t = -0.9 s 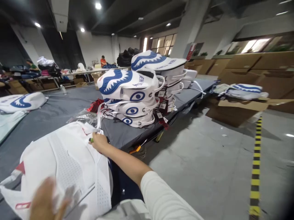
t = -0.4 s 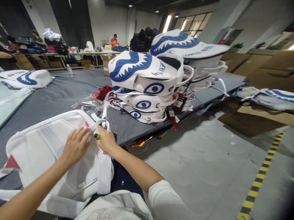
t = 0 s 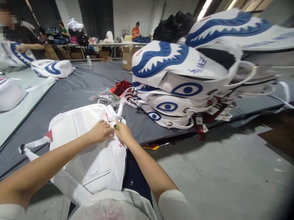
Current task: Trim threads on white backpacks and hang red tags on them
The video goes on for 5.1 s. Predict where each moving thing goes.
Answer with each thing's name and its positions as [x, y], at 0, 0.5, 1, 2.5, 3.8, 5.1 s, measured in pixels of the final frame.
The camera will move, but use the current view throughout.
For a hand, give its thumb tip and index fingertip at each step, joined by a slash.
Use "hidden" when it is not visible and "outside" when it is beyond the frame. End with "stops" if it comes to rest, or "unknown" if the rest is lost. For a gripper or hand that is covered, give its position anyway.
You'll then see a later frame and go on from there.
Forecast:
white backpack with red accents: [86, 150] [91, 150] [91, 149] [84, 139] [85, 140] [71, 156]
green thread trimmer: [116, 127] [118, 131] [118, 129] [115, 128] [114, 128] [112, 150]
left hand: [113, 133]/[109, 131] [103, 122]/[98, 122] [105, 123]/[99, 122] [105, 137]/[103, 136] [106, 138]/[104, 136] [92, 144]/[80, 144]
right hand: [114, 129]/[115, 125] [114, 131]/[115, 124] [115, 131]/[116, 125] [105, 130]/[110, 134] [105, 130]/[110, 134] [97, 144]/[90, 137]

